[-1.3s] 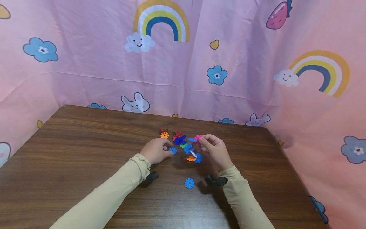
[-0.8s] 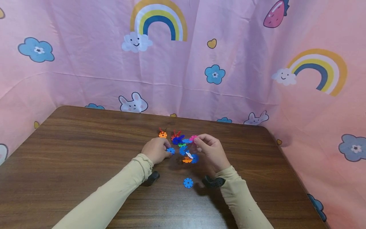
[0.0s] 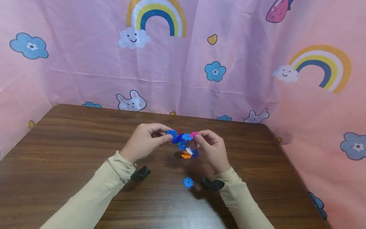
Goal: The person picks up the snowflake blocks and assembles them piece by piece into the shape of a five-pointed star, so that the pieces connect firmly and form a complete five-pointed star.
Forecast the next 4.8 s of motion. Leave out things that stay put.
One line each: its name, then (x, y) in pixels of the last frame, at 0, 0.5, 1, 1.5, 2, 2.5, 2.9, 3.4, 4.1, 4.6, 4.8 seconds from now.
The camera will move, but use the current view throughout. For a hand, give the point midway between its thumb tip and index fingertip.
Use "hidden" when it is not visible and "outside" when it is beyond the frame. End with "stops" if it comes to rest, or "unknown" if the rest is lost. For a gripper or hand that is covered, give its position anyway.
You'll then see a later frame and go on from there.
multicolored snowflake block assembly: (186, 146) (185, 147) (185, 146) (185, 145) (184, 144) (181, 146) (180, 148) (179, 149) (179, 153) (177, 153) (176, 154)
right hand: (189, 135) (188, 136) (189, 136) (188, 137) (186, 138) (184, 139) (181, 141) (179, 142) (179, 143) (177, 144) (176, 145)

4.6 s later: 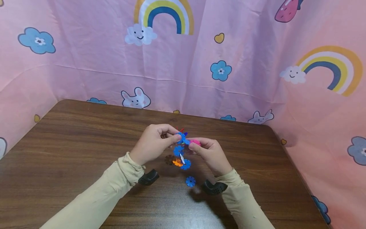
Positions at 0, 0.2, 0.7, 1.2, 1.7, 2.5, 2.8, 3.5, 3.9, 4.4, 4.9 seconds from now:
multicolored snowflake block assembly: (181, 151) (180, 153) (180, 153) (170, 154) (171, 154) (172, 153) (175, 147) (180, 134) (174, 135) (173, 137) (169, 137)
light blue snowflake block: (181, 137) (181, 138) (181, 138) (175, 136) (176, 138) (178, 138) (180, 132) (191, 124) (185, 132) (184, 136) (180, 134)
right hand: (181, 143) (180, 143) (180, 143) (173, 144) (174, 145) (176, 144) (180, 138) (187, 131) (178, 140) (175, 145) (178, 142)

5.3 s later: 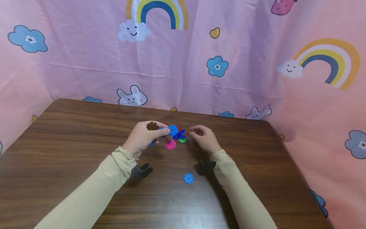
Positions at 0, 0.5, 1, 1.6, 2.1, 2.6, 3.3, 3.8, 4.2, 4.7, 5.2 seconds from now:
light blue snowflake block: (173, 130) (173, 130) (176, 133) (177, 133) (178, 134) (178, 135) (179, 135) (179, 133) (179, 131) (177, 128) (178, 128)
dark blue snowflake block cluster: (180, 135) (180, 135) (189, 138) (194, 141) (197, 145) (202, 146) (200, 130) (195, 128) stops
green snowflake block: (182, 139) (182, 139) (185, 144) (188, 146) stops
left hand: (164, 129) (164, 130) (167, 131) (168, 133) (169, 134) (169, 134) (170, 134) (170, 132) (170, 130) (168, 127) (168, 127)
right hand: (184, 131) (174, 135) (185, 138) (191, 136) (193, 143) (199, 145) (196, 128) (191, 125) stops

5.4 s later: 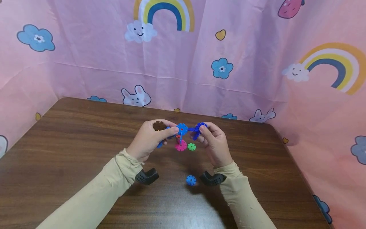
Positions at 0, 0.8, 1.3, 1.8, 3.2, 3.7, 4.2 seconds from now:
light blue snowflake block: (182, 129) (183, 133) (183, 133) (184, 133) (185, 133) stops
left hand: (172, 128) (174, 132) (174, 133) (175, 132) (176, 132) stops

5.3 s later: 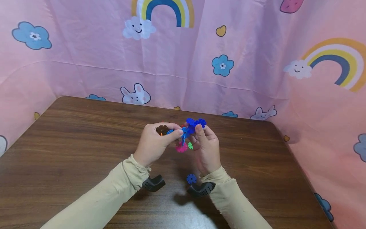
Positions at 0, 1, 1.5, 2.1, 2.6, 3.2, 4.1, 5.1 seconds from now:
multicolored snowflake block assembly: (172, 134) (175, 135) (179, 134) (181, 131) (183, 131) (183, 132) (196, 134) (209, 142)
light blue snowflake block: (186, 132) (185, 131) (189, 130) (190, 128) (192, 127) (192, 129) (205, 129) (217, 135)
dark blue snowflake block cluster: (196, 125) (195, 122) (198, 121) (200, 121) (203, 120) (202, 122) (214, 121) (222, 126)
left hand: (177, 131) (168, 122) (163, 118) (171, 137) (173, 135) (173, 135) (171, 132) (187, 145)
right hand: (189, 122) (185, 130) (189, 130) (190, 128) (186, 129) (200, 122) (211, 120) (220, 125)

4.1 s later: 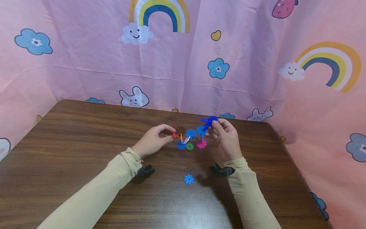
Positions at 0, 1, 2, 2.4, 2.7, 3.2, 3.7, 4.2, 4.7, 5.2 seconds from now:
multicolored snowflake block assembly: (192, 135) (205, 143) (194, 145) (187, 142) (184, 143) (182, 144) (180, 142) (179, 143) (181, 139) (180, 140)
light blue snowflake block: (201, 130) (213, 136) (202, 138) (195, 138) (192, 139) (190, 141) (187, 139) (184, 141) hidden hidden
dark blue snowflake block cluster: (209, 122) (218, 128) (207, 128) (202, 128) (198, 130) (195, 132) (195, 131) (195, 133) (194, 135) (192, 135)
green snowflake block: (190, 146) (190, 146) (176, 129) (179, 128) (180, 129) stops
left hand: (169, 134) (185, 146) (171, 129) (172, 130) (174, 130) stops
right hand: (207, 122) (216, 126) (204, 127) (200, 127) (197, 129) (195, 130) (193, 131) (187, 131) (188, 133) (186, 134)

